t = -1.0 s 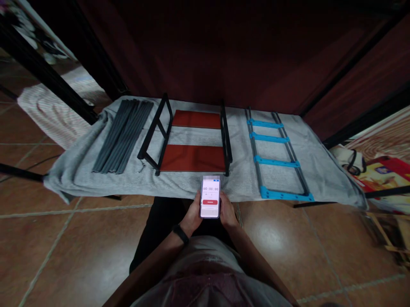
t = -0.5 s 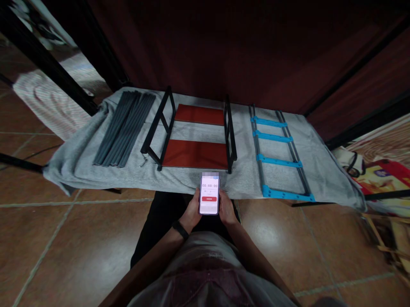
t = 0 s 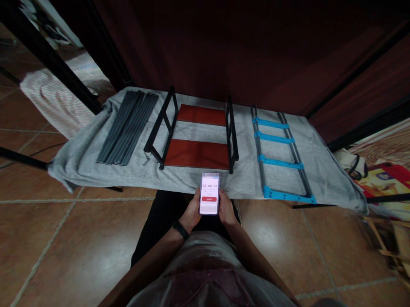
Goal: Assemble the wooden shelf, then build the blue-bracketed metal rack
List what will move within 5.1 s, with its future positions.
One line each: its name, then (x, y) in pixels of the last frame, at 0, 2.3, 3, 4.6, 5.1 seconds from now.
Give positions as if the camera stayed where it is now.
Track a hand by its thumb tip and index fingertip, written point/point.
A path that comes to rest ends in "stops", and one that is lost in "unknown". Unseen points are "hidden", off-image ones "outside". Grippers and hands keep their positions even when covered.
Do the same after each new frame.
smartphone: (209, 194) (210, 194) (209, 195) (214, 193) (239, 192)
left hand: (200, 189)/(211, 189) (201, 189)/(210, 189) (202, 189)/(211, 190) (204, 187)/(215, 189) (225, 185)/(231, 186)
right hand: (220, 191)/(213, 191) (220, 191)/(213, 191) (220, 192)/(214, 192) (224, 191)/(217, 192) (251, 191)/(244, 190)

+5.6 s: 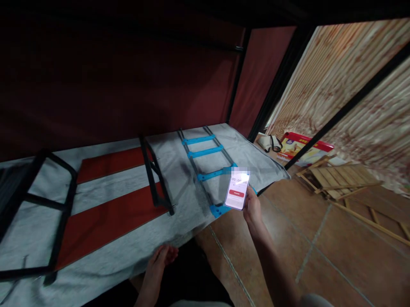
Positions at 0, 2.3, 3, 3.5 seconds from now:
smartphone: (237, 189) (256, 165) (254, 166) (252, 166)
left hand: (173, 241)/(173, 251) (188, 238)/(192, 242) (187, 240)/(192, 243) (177, 246)/(181, 250)
right hand: (245, 187)/(241, 186) (260, 165)/(259, 164) unknown

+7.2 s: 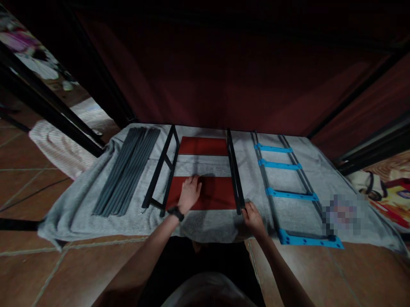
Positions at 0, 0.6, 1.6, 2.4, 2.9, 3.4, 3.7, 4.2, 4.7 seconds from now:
red-brown wooden shelf board: (202, 193) (201, 191) (200, 206) stops
black metal shelf frame: (199, 169) (200, 166) (202, 174) (204, 173) stops
left hand: (199, 185)/(199, 179) (211, 179)/(205, 175) (212, 202)/(209, 198) (240, 204)/(255, 194) (238, 202)/(252, 191) stops

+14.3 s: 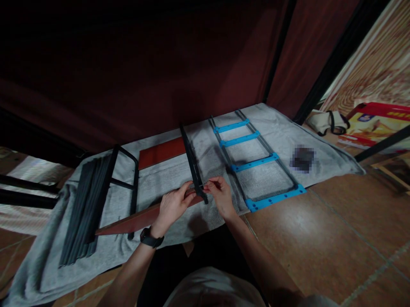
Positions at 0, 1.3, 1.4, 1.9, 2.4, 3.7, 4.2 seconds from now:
right hand: (208, 182)/(210, 182) (203, 184)/(203, 184) (204, 184)/(202, 184) (202, 184)/(200, 186) (200, 180)/(201, 192) (198, 185)/(203, 194) (199, 184)/(204, 194)

